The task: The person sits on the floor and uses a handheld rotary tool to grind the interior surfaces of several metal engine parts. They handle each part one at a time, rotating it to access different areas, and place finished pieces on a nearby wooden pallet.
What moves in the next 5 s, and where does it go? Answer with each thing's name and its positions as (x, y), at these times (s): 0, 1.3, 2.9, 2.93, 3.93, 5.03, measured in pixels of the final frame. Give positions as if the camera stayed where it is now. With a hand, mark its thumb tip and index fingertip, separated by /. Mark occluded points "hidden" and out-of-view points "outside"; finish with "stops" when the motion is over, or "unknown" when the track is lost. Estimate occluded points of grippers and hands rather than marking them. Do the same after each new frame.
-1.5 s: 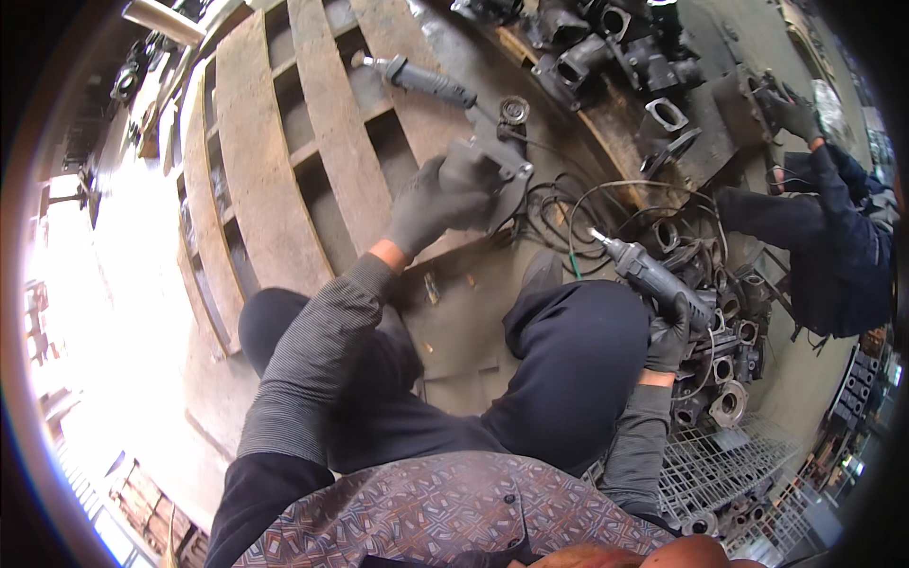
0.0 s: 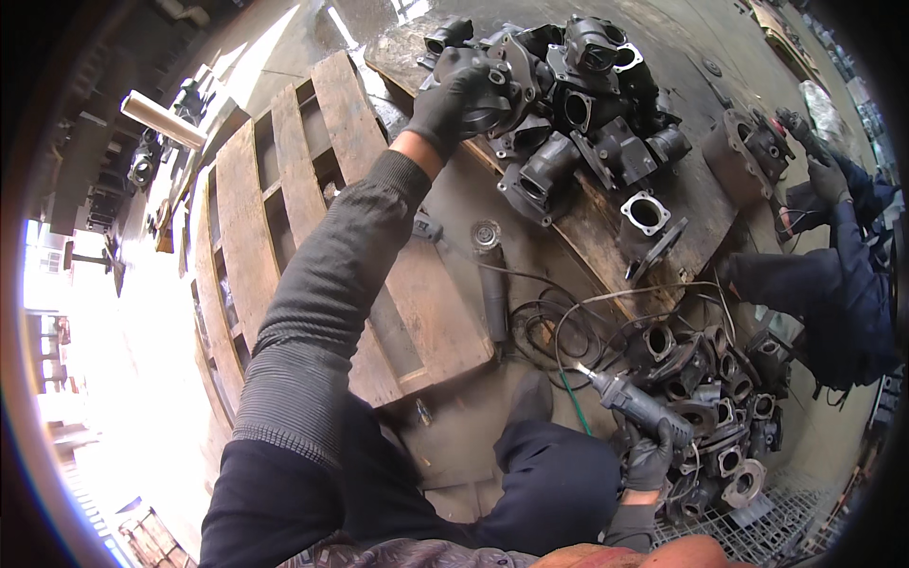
dark cast metal housing: (476, 94) (449, 109) stops
dark cast metal pipe housing: (449, 38) (486, 9) (320, 346) (320, 346) hidden hidden
gray die grinder with silver nose: (642, 408) (653, 425) (600, 556) (599, 558) (594, 520) (536, 531)
left hand: (475, 70)/(474, 76) (478, 18)/(482, 9) (538, 547)/(551, 511) (556, 541)/(568, 509) (588, 530)/(592, 494) (336, 383)/(342, 355)
right hand: (667, 423)/(658, 407) (657, 446)/(660, 436) (649, 523)/(656, 481) (646, 532)/(654, 492) (552, 497)/(578, 482) (636, 321)/(636, 321)

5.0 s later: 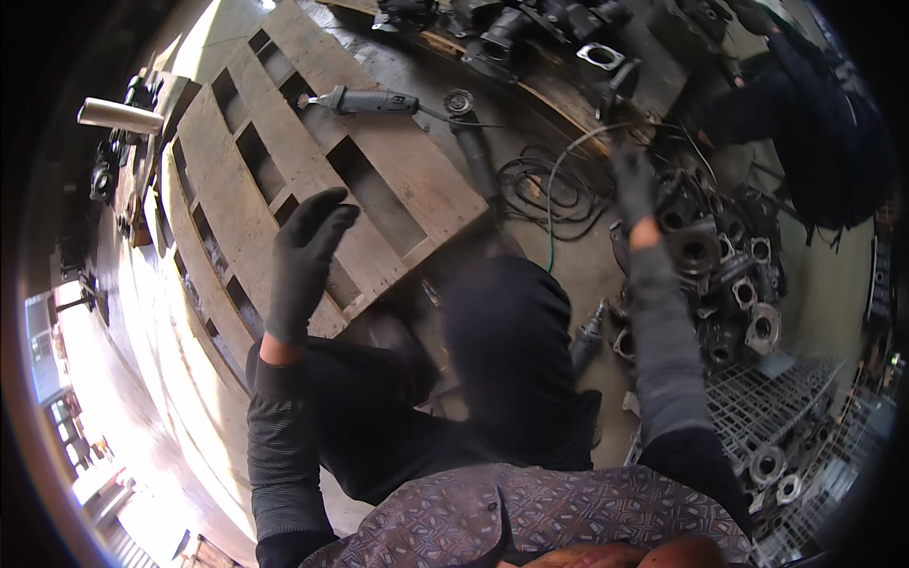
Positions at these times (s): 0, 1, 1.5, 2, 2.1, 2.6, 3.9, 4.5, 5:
metal housing with round machined flange: hidden (421, 219) (407, 207) (403, 213) (404, 213) (416, 218) (419, 227) (416, 232) (430, 208)
gray die grinder with brass wire brush: (369, 102) (369, 102) (369, 102) (369, 102) (369, 102) (369, 102) (369, 102) (367, 99) (309, 188)
left hand: (343, 215)/(345, 192) (358, 237)/(348, 236) (379, 234)/(381, 230) (371, 233)/(381, 235) (373, 232)/(380, 234) (372, 168)/(369, 158) (394, 240)/(388, 241) (391, 241)/(378, 243) (292, 183)/(326, 155)
right hand: (616, 155)/(617, 159) (402, 216)/(394, 180) (418, 244)/(380, 235) (411, 193)/(419, 161) (397, 185)/(406, 148) (421, 211)/(421, 212) (430, 199)/(437, 202) (388, 114)/(392, 89) (376, 169)/(338, 135)

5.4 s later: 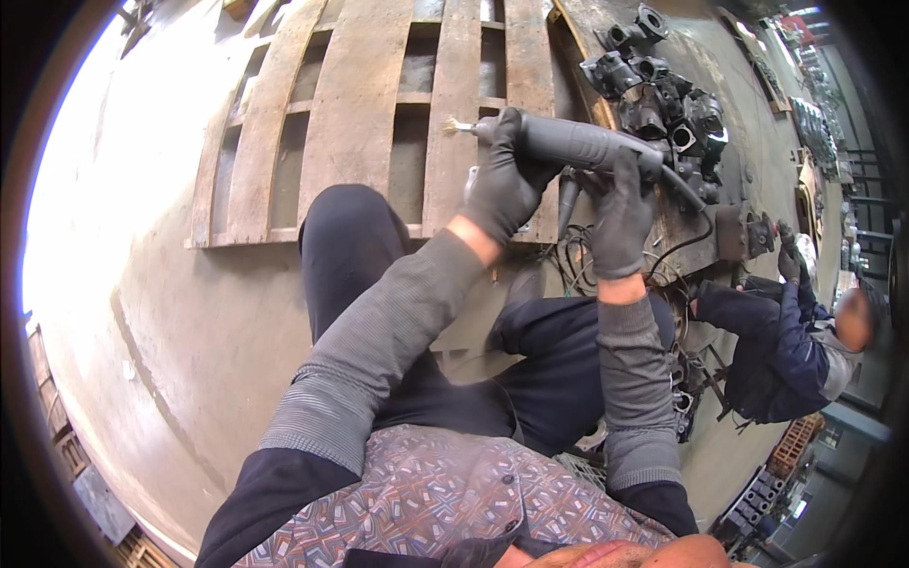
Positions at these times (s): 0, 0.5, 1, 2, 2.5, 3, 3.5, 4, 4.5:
gray die grinder with brass wire brush: (568, 143) (549, 158) (530, 165) (514, 163) (511, 166) (513, 167) (518, 163) (511, 155) (501, 151)
left hand: (506, 114)/(544, 117) (538, 156)/(560, 159) (523, 177)/(546, 180) (510, 176)/(538, 173) (514, 173)/(544, 173) (518, 178)/(549, 176) (529, 177)/(553, 179) (524, 173)/(554, 176) (516, 171)/(547, 172)
right hand: (615, 167)/(621, 152) (598, 165)/(628, 139) (550, 181)/(580, 156) (532, 176)/(562, 147) (542, 175)/(573, 144) (549, 178)/(581, 149) (554, 170)/(581, 145) (559, 163)/(579, 139) (552, 161)/(572, 136)

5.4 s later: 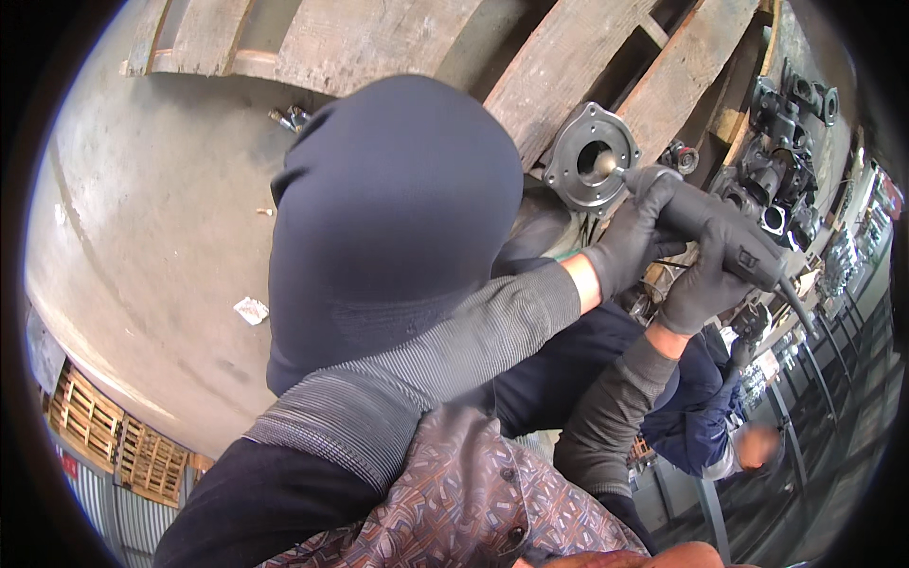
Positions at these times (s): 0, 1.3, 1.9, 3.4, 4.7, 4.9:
gray die grinder with brass wire brush: (707, 224) (693, 215) (696, 219) (694, 213) (692, 208) (700, 215)
left hand: (661, 177)/(679, 183) (636, 168)/(661, 182) (642, 165)/(659, 185) (637, 154)/(651, 176) (661, 160)/(662, 177) (663, 165)/(669, 184)
right hand: (710, 222)/(746, 217) (688, 210)/(740, 210) (692, 211)/(729, 209) (692, 207)/(727, 206) (702, 209)/(728, 210) (712, 216)/(731, 213)

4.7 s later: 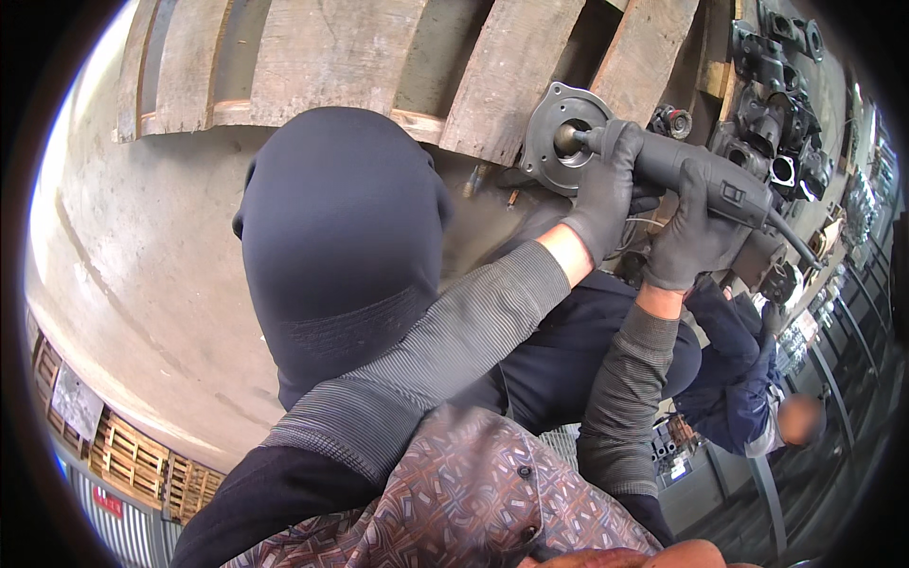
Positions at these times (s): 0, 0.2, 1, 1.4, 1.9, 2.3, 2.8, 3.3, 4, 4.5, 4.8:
left hand: (637, 125)/(648, 144) (641, 131)/(657, 150) (603, 131)/(637, 149) (615, 129)/(647, 142) (613, 135)/(644, 146) (611, 135)/(642, 147) (617, 130)/(652, 142) (605, 117)/(639, 134) (605, 138)/(636, 155) (599, 130)/(637, 148) (597, 127)/(631, 149)
right hand: (691, 169)/(721, 165) (702, 175)/(724, 168) (660, 162)/(706, 150) (675, 162)/(722, 152) (675, 169)/(717, 156) (671, 169)/(721, 157) (677, 165)/(727, 156) (654, 166)/(705, 153) (676, 167)/(716, 153) (664, 159)/(711, 145) (662, 169)/(702, 154)

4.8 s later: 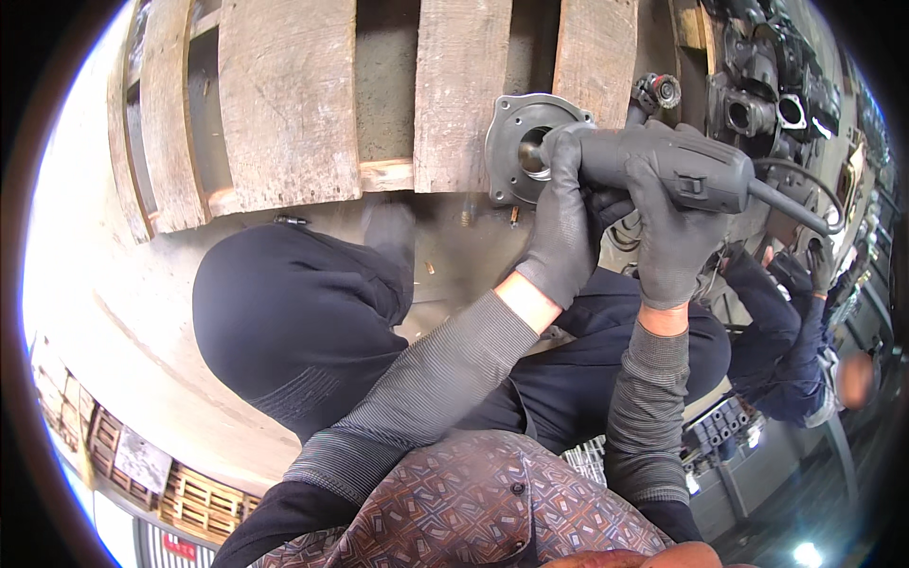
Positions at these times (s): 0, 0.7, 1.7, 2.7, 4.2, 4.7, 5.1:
gray die grinder with brass wire brush: (646, 163) (650, 169) (645, 164) (645, 140) (639, 143) (639, 151) (727, 239)
left hand: (551, 135)/(606, 142) (576, 133)/(606, 139) (571, 131)/(602, 134) (556, 134)/(608, 139) (552, 130)/(606, 132) (551, 132)/(613, 137) (674, 183)/(687, 167)
right hand: (631, 165)/(677, 130) (644, 175)/(664, 151) (640, 170)/(664, 142) (629, 138)/(661, 111) (623, 151)/(659, 109) (628, 159)/(678, 116) (748, 272)/(795, 234)

